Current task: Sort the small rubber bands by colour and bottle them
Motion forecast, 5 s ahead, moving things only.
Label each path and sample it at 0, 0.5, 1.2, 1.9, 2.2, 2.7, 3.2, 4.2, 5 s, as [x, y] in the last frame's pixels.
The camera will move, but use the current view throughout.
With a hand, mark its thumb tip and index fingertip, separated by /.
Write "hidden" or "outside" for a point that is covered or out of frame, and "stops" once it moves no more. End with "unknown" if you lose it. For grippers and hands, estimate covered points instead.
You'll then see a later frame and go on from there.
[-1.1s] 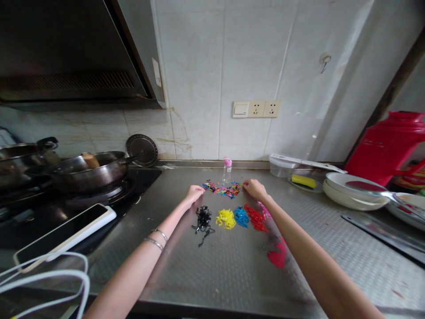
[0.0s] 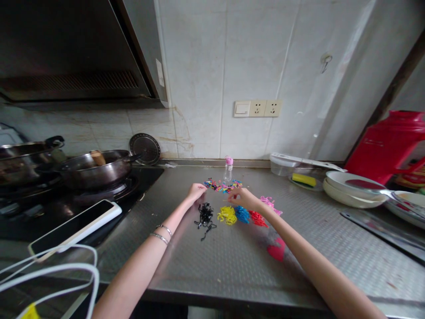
small yellow rubber band: [230, 196] [228, 204] hidden hidden hidden hidden hidden hidden hidden
small blue rubber band: hidden hidden hidden hidden [206, 185] [204, 180] [248, 202] hidden hidden
left hand: [205, 190]/[207, 190] [205, 191]/[207, 190] [205, 190]/[206, 190] [210, 187]/[208, 189] [207, 186]/[206, 190] [207, 180]/[208, 184] [250, 203]/[253, 204] [204, 188]/[207, 186] [204, 190]/[207, 188]
right hand: [230, 200]/[228, 202] [231, 204]/[227, 206] [242, 193]/[240, 193] [246, 191]/[244, 193] [245, 192]/[244, 194] [247, 192]/[246, 193] [254, 190]/[252, 190] [243, 186]/[242, 185] [246, 181]/[244, 181]

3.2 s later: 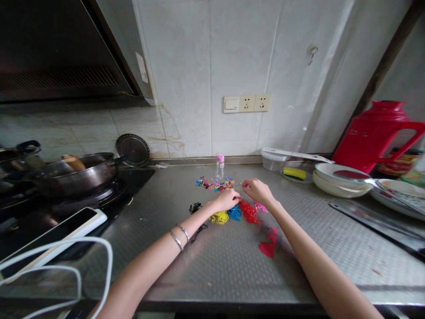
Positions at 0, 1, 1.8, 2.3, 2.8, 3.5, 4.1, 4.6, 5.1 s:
small pink rubber band: hidden [233, 182] [236, 176] [253, 191] hidden hidden hidden hidden hidden
small pink rubber band: hidden hidden hidden hidden hidden [216, 183] [247, 185] [252, 187] hidden
left hand: [241, 201]/[244, 202] [196, 188]/[198, 185] [195, 190]/[199, 187] [196, 190]/[199, 188] [207, 185]/[209, 186] [218, 184]/[216, 184] [246, 186]/[245, 187] [252, 187]/[253, 187] [201, 183]/[203, 184]
right hand: [245, 187]/[243, 187] [234, 183]/[234, 182] [237, 178]/[236, 178] [255, 191]/[253, 192] [258, 191]/[256, 192] [258, 190]/[256, 191] [262, 187]/[259, 187] [264, 187]/[261, 186] [260, 190]/[258, 190]

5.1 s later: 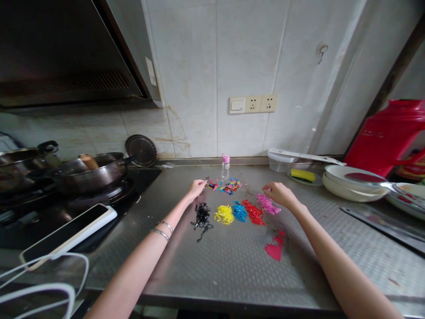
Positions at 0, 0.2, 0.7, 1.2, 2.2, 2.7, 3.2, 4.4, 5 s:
small pink rubber band: hidden hidden hidden hidden hidden [218, 188] [215, 187] [259, 193] hidden
left hand: [206, 183]/[208, 184] [204, 183]/[206, 185] [203, 184]/[206, 186] [204, 184]/[207, 187] [208, 183]/[209, 183] [222, 193]/[223, 191] [216, 188]/[216, 191] [260, 193]/[257, 197] [246, 177]/[247, 182]
right hand: [266, 191]/[264, 191] [263, 191]/[260, 190] [242, 192]/[235, 191] [233, 191]/[229, 192] [232, 187]/[230, 188] [224, 188]/[223, 189] [224, 190]/[221, 191] [263, 168]/[259, 172] [265, 171]/[262, 176]

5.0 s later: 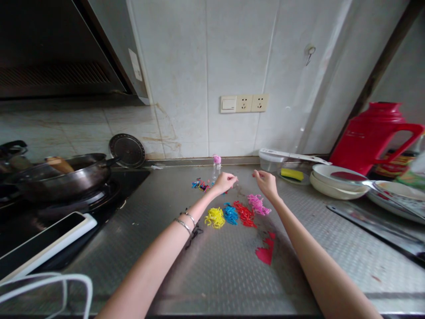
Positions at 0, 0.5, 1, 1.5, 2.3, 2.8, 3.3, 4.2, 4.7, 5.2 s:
small yellow rubber band: hidden hidden hidden hidden [228, 183] [211, 203] hidden hidden hidden hidden
small red rubber band: hidden hidden hidden hidden hidden hidden [205, 190] [239, 191] hidden hidden
left hand: [237, 178]/[238, 183] [192, 179]/[195, 183] [193, 182]/[195, 186] [192, 182]/[195, 185] [193, 182]/[195, 186] [197, 182]/[198, 187] [206, 192]/[205, 193] [241, 193]/[241, 194] [246, 187]/[243, 182] unknown
right hand: [255, 172]/[253, 176] [243, 182]/[240, 180] [228, 190]/[224, 188] [226, 188]/[224, 189] [227, 182]/[227, 183] [213, 207]/[210, 206] [217, 192]/[215, 192] [248, 176]/[245, 174] [249, 176]/[247, 175] [232, 192]/[229, 190]

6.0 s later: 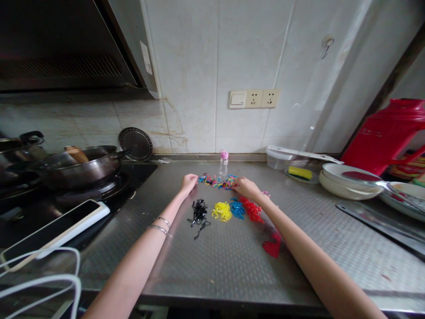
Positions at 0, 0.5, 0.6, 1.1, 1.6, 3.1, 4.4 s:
left hand: [196, 179]/[199, 178] [196, 180]/[200, 179] [196, 180]/[200, 179] [201, 178]/[203, 179] [231, 186]/[231, 187] [229, 183]/[228, 185] [198, 174]/[200, 181]
right hand: [234, 188]/[232, 188] [244, 186]/[243, 188] [247, 189]/[245, 192] [245, 185]/[248, 190] [245, 182]/[249, 188] [248, 183]/[246, 182] [239, 182]/[237, 183]

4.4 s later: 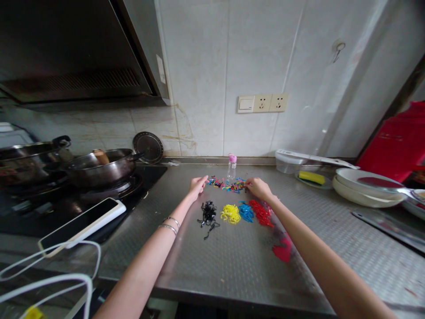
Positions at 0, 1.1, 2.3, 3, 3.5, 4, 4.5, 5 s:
small pink rubber band: [246, 184] [271, 194] hidden hidden hidden hidden hidden hidden
small blue rubber band: hidden hidden [209, 181] [215, 178] [247, 202] hidden hidden hidden
left hand: [208, 176]/[209, 183] [208, 177]/[208, 182] [209, 181]/[211, 181] [216, 180]/[217, 181] [243, 204]/[246, 205] [218, 184]/[218, 188] [208, 179]/[210, 186] [207, 179]/[209, 187]
right hand: [247, 185]/[246, 186] [274, 197]/[270, 194] [276, 193]/[273, 193] [276, 194]/[272, 193] [274, 195]/[271, 194] [273, 194]/[269, 193] [256, 191]/[253, 189] [249, 189]/[247, 190]

